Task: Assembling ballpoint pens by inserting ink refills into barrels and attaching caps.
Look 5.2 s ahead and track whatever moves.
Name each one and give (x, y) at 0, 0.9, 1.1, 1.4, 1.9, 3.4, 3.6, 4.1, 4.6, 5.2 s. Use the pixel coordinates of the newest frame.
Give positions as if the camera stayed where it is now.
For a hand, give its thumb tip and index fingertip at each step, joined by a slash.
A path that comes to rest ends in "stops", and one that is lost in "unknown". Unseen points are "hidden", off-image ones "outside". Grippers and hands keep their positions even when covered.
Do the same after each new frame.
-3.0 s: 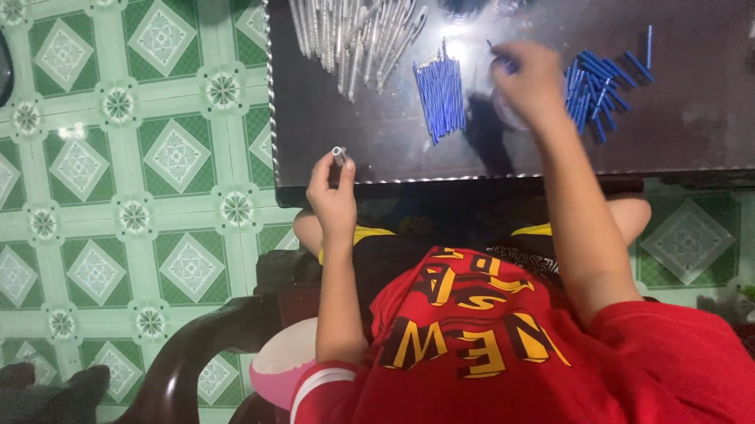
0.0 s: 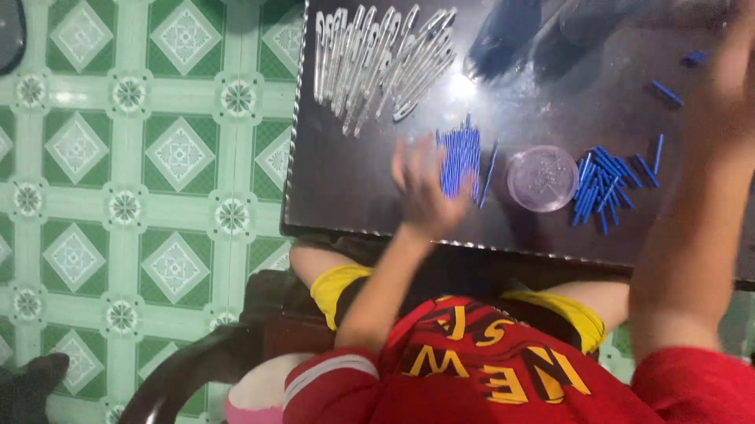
clear pen barrel with white clip: hidden (468, 329) (483, 290) (527, 300) (529, 278) (463, 253) (469, 252) (486, 250) (469, 177) (398, 155)
thin blue ink refill: hidden (500, 334) (525, 286) (550, 299) (544, 271) hidden (491, 172) (483, 156) stops
short blue plastic tube: hidden (549, 327) (582, 265) (581, 277) hidden hidden hidden hidden hidden hidden
left hand: (472, 171)/(440, 149) (459, 327)/(485, 320) (475, 294)/(489, 289) (529, 306)/(542, 298) (534, 279)/(541, 277) (466, 251)/(474, 251) (450, 249)/(458, 246) (488, 252)/(496, 241) (515, 212)/(519, 207) (401, 116)/(402, 110)
right hand: (739, 52)/(708, 51) (589, 327)/(581, 320) (620, 249)/(615, 249) (613, 259)/(605, 253) (629, 151)/(650, 151) (522, 160)/(522, 159) (509, 158)/(499, 154) (503, 226)/(480, 228) (537, 195)/(534, 194) (556, 182)/(576, 161)

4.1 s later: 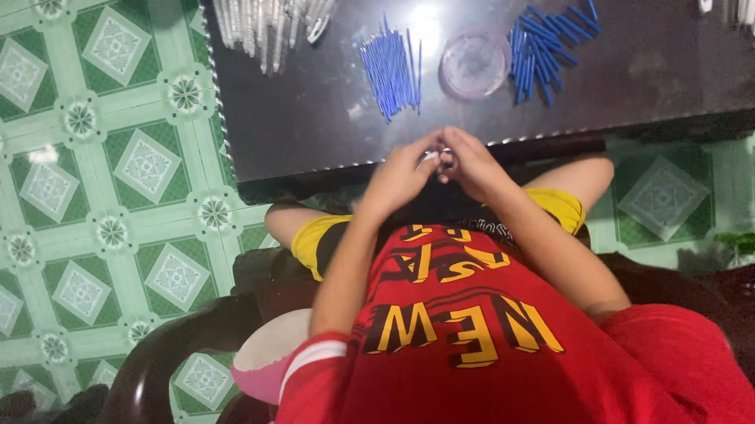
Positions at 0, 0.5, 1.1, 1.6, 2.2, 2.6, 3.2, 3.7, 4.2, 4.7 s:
clear pen barrel with white clip: (322, 21) (322, 21) (322, 21) (322, 21) (322, 21) outside (339, 30) (334, 1) (305, 123) (264, 120)
clear pen barrel with white clip: (434, 157) (399, 81) (320, 76) (306, 31) outside (279, 109) (259, 127) (256, 151) (253, 143) (246, 116)
left hand: (435, 156)/(442, 144) (453, 108)/(456, 102) (304, 33)/(302, 26) outside outside (273, 152)/(267, 152) (264, 156)/(257, 154) (248, 171)/(242, 164) (246, 127)/(232, 134) (274, 123)/(246, 110)
right hand: (444, 125)/(426, 137) (472, 85)/(470, 85) (488, 63)/(501, 35) (537, 161)/(555, 144) (518, 153)/(524, 143) (321, 45)/(311, 28) (329, 44)/(318, 36) outside/(313, 3) (291, 83)/(293, 85) (280, 152)/(282, 135)

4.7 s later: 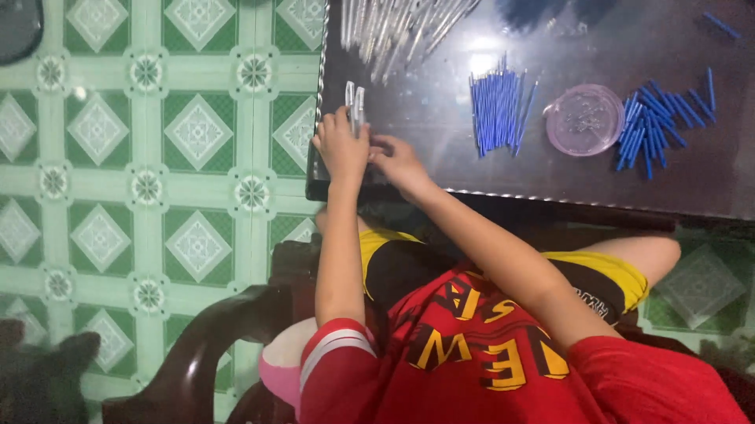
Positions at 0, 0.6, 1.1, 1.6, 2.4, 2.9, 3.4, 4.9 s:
clear pen barrel with white clip: (360, 120) (362, 97) (371, 106) stops
clear pen barrel with white clip: (350, 113) (353, 93) (362, 103) stops
clear pen barrel with white clip: hidden hidden hidden hidden outside (521, 258) (523, 282) (640, 247)
short blue plastic tube: hidden hidden hidden hidden hidden hidden (501, 272) (558, 234)
left hand: (368, 125)/(345, 107) (362, 103)/(346, 95) outside unknown
right hand: (370, 154)/(372, 138) (535, 251)/(530, 242) (580, 265)/(572, 260) (600, 260)/(589, 257) (597, 254)/(587, 249) (518, 255)/(499, 245) (527, 285)/(507, 297) (613, 246)/(577, 229)

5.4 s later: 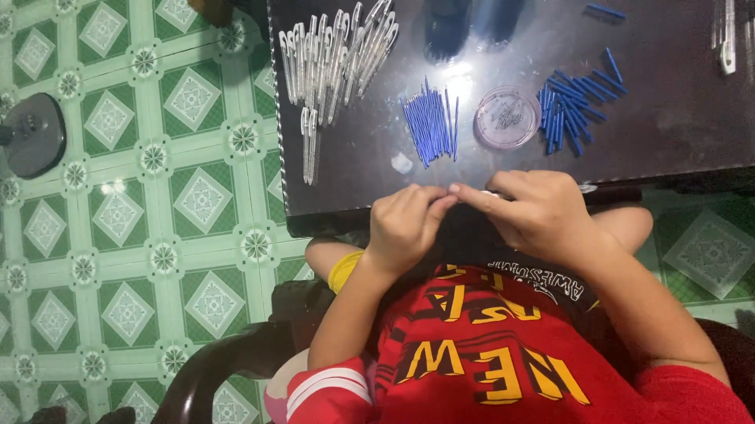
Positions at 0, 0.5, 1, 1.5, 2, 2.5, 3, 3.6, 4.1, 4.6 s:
clear pen barrel with white clip: (525, 192) (527, 198) (595, 162) (645, 135) (652, 167) (579, 170) (639, 125) (607, 110) (584, 99) (417, 143)
thin blue ink refill: hidden hidden hidden hidden hidden (533, 164) (463, 109) (473, 125) (466, 123) (466, 123)
short blue plastic tube: (444, 210) (450, 204) (464, 142) hidden hidden hidden hidden hidden hidden hidden
left hand: (454, 199)/(445, 196) (444, 206)/(429, 214) (455, 140)/(451, 146) (573, 104)/(555, 95) (548, 156)/(555, 169) (518, 158)/(520, 161) (436, 119)/(439, 117) (471, 148)/(461, 143) (509, 139)/(500, 119) (396, 131)/(394, 138)
right hand: (489, 199)/(455, 189) (487, 211)/(469, 201) (544, 141)/(521, 113) (640, 142)/(623, 124) (578, 180)/(568, 184) (566, 171)/(543, 161) (627, 133)/(600, 125) (535, 115)/(509, 114) (528, 118)/(507, 120) (446, 162)/(436, 152)

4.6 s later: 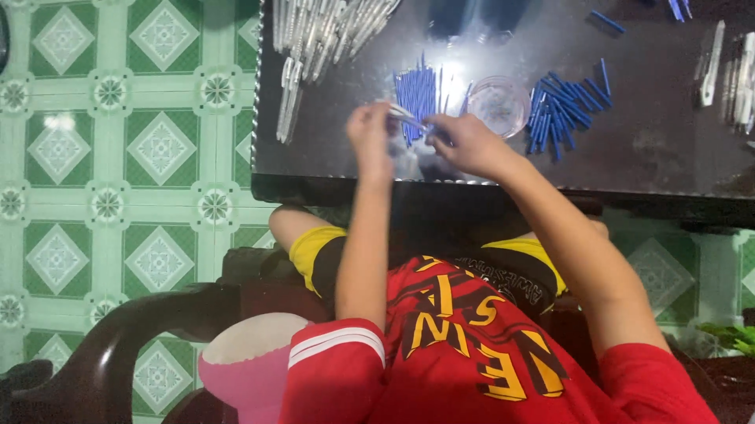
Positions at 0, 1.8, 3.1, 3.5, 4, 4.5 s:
clear pen barrel with white clip: (407, 118) (320, 86) stops
clear pen barrel with white clip: hidden hidden (460, 226) (490, 196) (475, 172) (473, 166)
short blue plastic tube: hidden hidden (494, 210) (505, 190) (564, 141) (593, 110)
left hand: (387, 102)/(384, 109) (376, 122)/(353, 111) (468, 219)/(461, 248) (482, 204)/(505, 185) (479, 169)/(506, 158) (491, 136)/(503, 131)
right hand: (434, 142)/(425, 131) outside (503, 200)/(518, 218) (513, 182)/(529, 197) (598, 130)/(595, 146) (575, 104)/(589, 93)

